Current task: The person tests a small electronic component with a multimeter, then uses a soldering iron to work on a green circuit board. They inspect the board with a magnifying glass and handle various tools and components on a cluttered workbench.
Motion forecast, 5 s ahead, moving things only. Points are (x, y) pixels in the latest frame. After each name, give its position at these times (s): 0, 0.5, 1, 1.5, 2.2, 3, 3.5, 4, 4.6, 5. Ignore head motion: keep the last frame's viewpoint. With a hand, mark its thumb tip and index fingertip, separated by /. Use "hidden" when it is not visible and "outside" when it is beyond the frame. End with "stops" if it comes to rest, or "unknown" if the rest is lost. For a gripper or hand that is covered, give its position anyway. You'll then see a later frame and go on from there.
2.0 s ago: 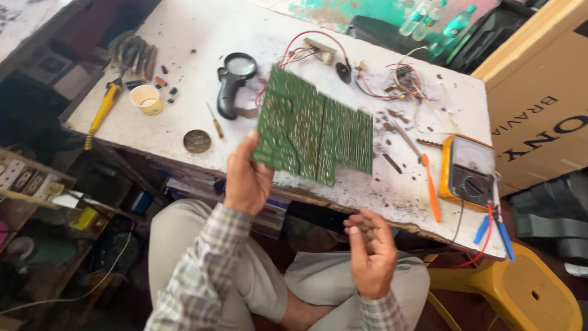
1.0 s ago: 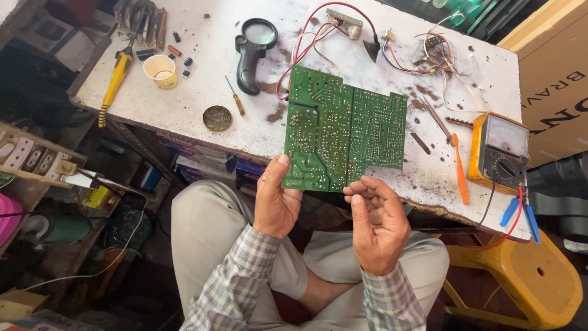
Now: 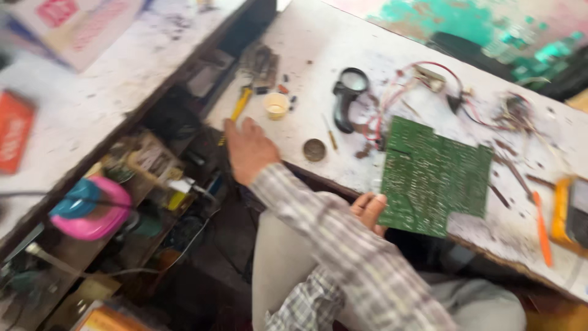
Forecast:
green circuit board: (432, 177) (430, 182) (424, 179) (421, 175) (419, 175) stops
yellow soldering iron: (240, 104) (386, 173) outside outside outside outside (586, 330) (587, 329) outside outside
left hand: (385, 189)/(389, 192) (381, 197)/(393, 190) (379, 204)/(388, 192) (382, 207)/(388, 194) (379, 208)/(385, 197) stops
right hand: (237, 150)/(226, 119) (290, 148)/(290, 126) outside outside outside outside outside outside outside outside

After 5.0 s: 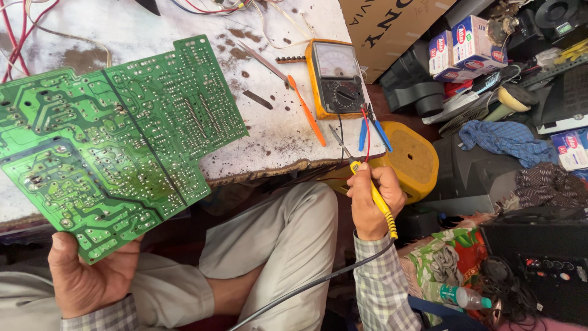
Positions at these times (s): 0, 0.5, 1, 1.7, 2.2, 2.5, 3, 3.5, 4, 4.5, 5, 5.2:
yellow soldering iron: (366, 182) (356, 194) (349, 191) (253, 229) (224, 229) (222, 228) (224, 228) (221, 227) (233, 222) (248, 222) (222, 218) (222, 218)
right hand: (364, 165)/(363, 179) (355, 177)/(353, 188) (344, 173)/(344, 186) (254, 215)/(252, 225) (224, 214)/(224, 226) (220, 212)/(219, 226) (222, 212)/(218, 224) (219, 210)/(218, 224) (235, 208)/(232, 219) (250, 209)/(247, 218) (220, 204)/(221, 217) (219, 205)/(221, 217)

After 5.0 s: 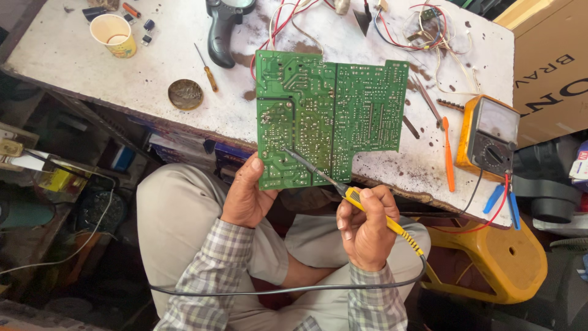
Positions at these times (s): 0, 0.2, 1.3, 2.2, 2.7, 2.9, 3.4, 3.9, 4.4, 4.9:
yellow soldering iron: (365, 204) (365, 204) (490, 236) (479, 237) (478, 238) (476, 240) (373, 215) (363, 205) stops
left hand: (256, 159)/(281, 145) (257, 159)/(281, 146) (253, 159)/(272, 146) (255, 159)/(272, 149) (257, 160)/(275, 142) (251, 161)/(269, 146) (254, 160)/(279, 143) stops
right hand: (369, 192)/(363, 203) (368, 192)/(363, 203) (502, 228)/(492, 233) (480, 222)/(475, 234) (481, 224)/(476, 237) (484, 226)/(479, 238) (381, 206)/(374, 213) (368, 192)/(361, 203) (373, 195)/(366, 205) (368, 196)/(362, 208)

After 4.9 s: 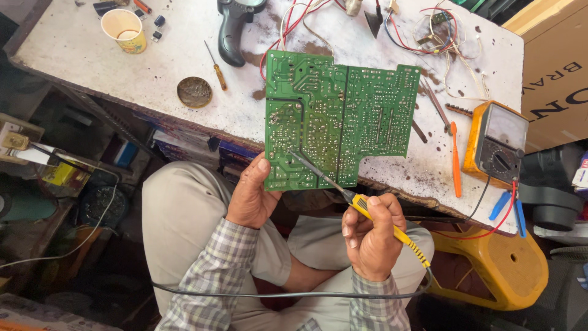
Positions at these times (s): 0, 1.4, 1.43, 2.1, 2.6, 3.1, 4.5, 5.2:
green circuit board: (335, 120) (335, 120) (335, 120) (339, 114) (342, 102) stops
yellow soldering iron: (371, 212) (355, 226) (355, 226) (366, 233) (410, 218) (450, 172) (312, 207) (329, 177)
left hand: (263, 160)/(287, 147) (263, 159)/(286, 146) (263, 159)/(286, 146) (271, 154)/(286, 141) (265, 155)/(268, 148) outside (284, 183)/(286, 186) (228, 127)/(225, 134)
right hand: (377, 200)/(370, 211) (363, 216)/(355, 226) (363, 216)/(354, 226) (376, 226)/(370, 228) (426, 212)/(415, 216) (472, 174)/(449, 169) (290, 198)/(298, 193) (309, 160)/(321, 155)

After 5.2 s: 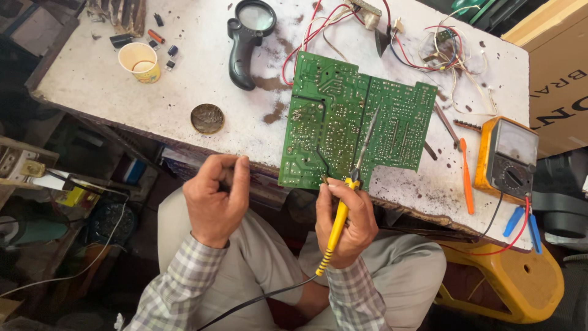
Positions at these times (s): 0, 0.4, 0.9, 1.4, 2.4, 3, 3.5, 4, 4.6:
yellow soldering iron: (345, 204) (334, 203) (340, 202) (343, 205) (289, 206) (353, 226) (429, 227) stops
black magnifying glass: (247, 38) (247, 38) (247, 38) (247, 38) (247, 38) (247, 38) (247, 38) (256, 51) (259, 41)
left hand: (243, 158)/(241, 163) (239, 151)/(236, 160) (237, 155)/(234, 163) (231, 155)/(229, 161) (261, 182)/(271, 184) (189, 99)/(176, 104) (260, 54)/(226, 33) (238, 53)/(228, 51) (264, 66)/(239, 55)
right hand: (323, 187)/(336, 183) (315, 187)/(325, 184) (319, 185)/(331, 183) (322, 186)/(333, 185) (269, 190)/(275, 190) (342, 218)/(343, 196) (446, 228)/(432, 210) (447, 226)/(429, 219) (447, 227)/(428, 218)

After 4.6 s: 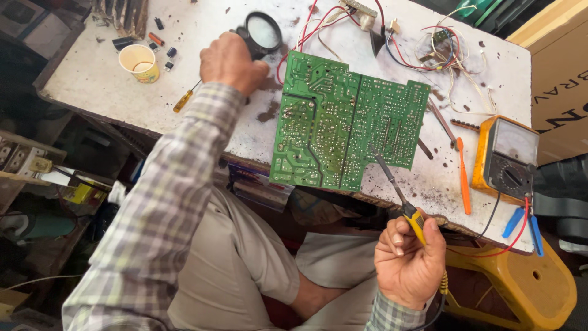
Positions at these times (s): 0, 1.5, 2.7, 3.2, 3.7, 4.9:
yellow soldering iron: (418, 228) (360, 218) (350, 228) (351, 228) (354, 220) (355, 221)
black magnifying glass: (254, 42) (290, 179) stops
left hand: (258, 66)/(234, 56) (287, 201)/(292, 181) stops
right hand: (436, 223)/(417, 215) (367, 217)/(361, 206) (351, 227)/(351, 214) (354, 227)/(353, 213) (358, 219)/(356, 209) (360, 220)/(357, 209)

